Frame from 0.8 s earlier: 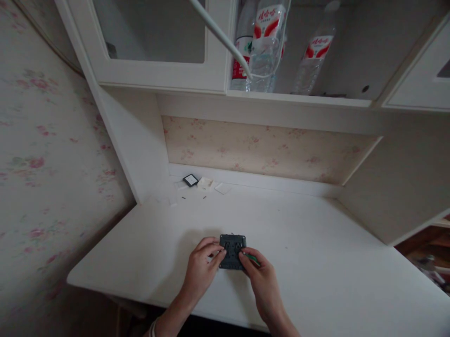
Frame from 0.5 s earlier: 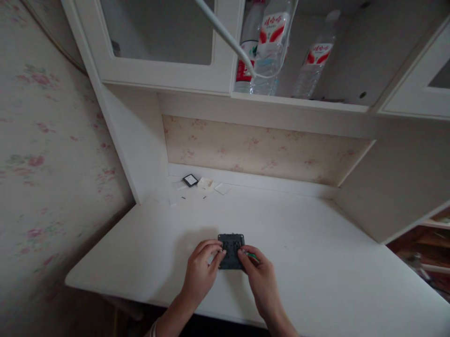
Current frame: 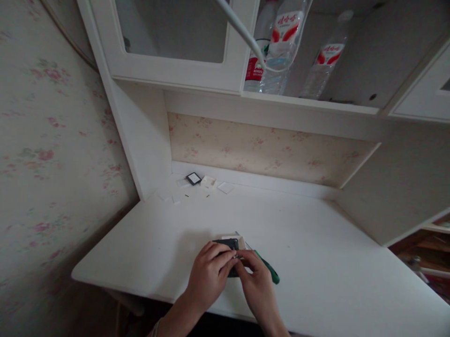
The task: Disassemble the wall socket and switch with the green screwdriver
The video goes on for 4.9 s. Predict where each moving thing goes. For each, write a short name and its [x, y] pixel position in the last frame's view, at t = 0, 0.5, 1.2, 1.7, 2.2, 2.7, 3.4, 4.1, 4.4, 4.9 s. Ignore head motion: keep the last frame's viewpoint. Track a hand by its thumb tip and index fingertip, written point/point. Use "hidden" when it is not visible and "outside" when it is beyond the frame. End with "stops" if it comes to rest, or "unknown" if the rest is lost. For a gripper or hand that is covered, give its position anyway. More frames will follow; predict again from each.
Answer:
dark square socket plate: [228, 251] [222, 243] [243, 208] [238, 192] [232, 189] [226, 185] stops
white square mounting box: [239, 242] [239, 242] [239, 242] [239, 242] [239, 242] [235, 245] [245, 192] [239, 187] stops
green-handled screwdriver: [262, 261] [262, 261] [262, 261] [262, 261] [262, 261] [262, 261] [262, 261] [262, 261] [258, 257] [242, 245]
small metal screw: hidden hidden [218, 206] [204, 212] [206, 205] [226, 200] [232, 189] stops
left hand: [236, 260]/[240, 254] [220, 243]/[224, 242] [214, 218]/[216, 224] [200, 225]/[200, 231] [203, 217]/[203, 223] [223, 204]/[223, 207] [224, 200]/[224, 201] [228, 198]/[229, 200] [226, 194]/[229, 195] [211, 217]/[213, 219]
right hand: [236, 258]/[233, 254] [227, 249]/[223, 242] [251, 206]/[250, 204] [242, 190]/[243, 191] unknown

